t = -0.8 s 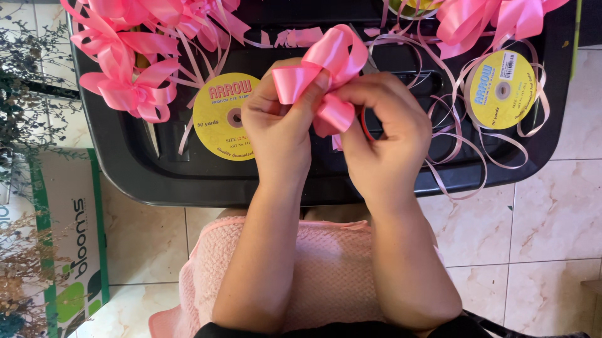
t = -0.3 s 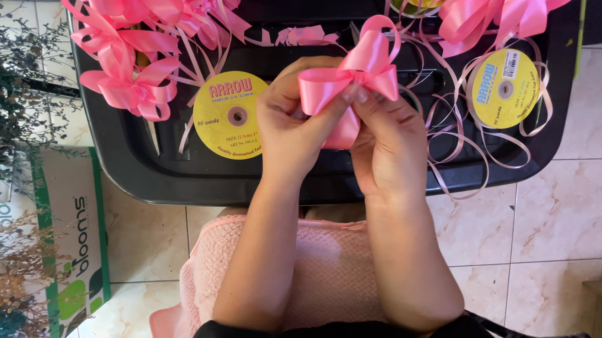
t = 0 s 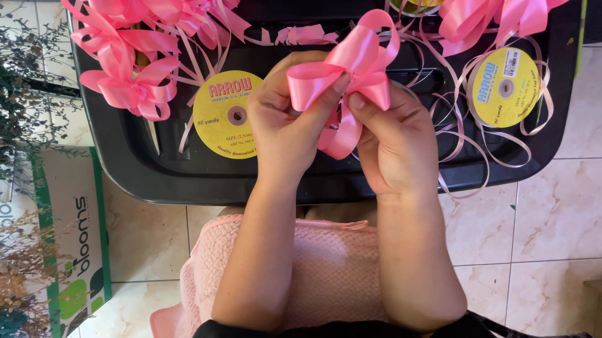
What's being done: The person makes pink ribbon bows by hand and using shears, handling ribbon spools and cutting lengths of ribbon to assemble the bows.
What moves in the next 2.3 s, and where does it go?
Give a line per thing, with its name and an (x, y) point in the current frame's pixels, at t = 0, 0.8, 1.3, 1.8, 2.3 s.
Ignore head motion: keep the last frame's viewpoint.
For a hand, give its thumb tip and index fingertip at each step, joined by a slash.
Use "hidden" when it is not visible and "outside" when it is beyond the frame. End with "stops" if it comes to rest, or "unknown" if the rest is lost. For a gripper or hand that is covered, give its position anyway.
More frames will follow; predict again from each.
pink satin ribbon bow: (346, 79) (289, 55) (331, 64) (317, 66) (339, 73)
left hand: (348, 78)/(340, 76) (282, 58)/(279, 64) (323, 86)/(331, 71) (311, 85)/(312, 82) (337, 78)/(331, 79)
right hand: (354, 97)/(349, 82) (346, 112)/(350, 105) (350, 88)/(352, 77) (336, 96)/(347, 103) (355, 82)/(358, 81)

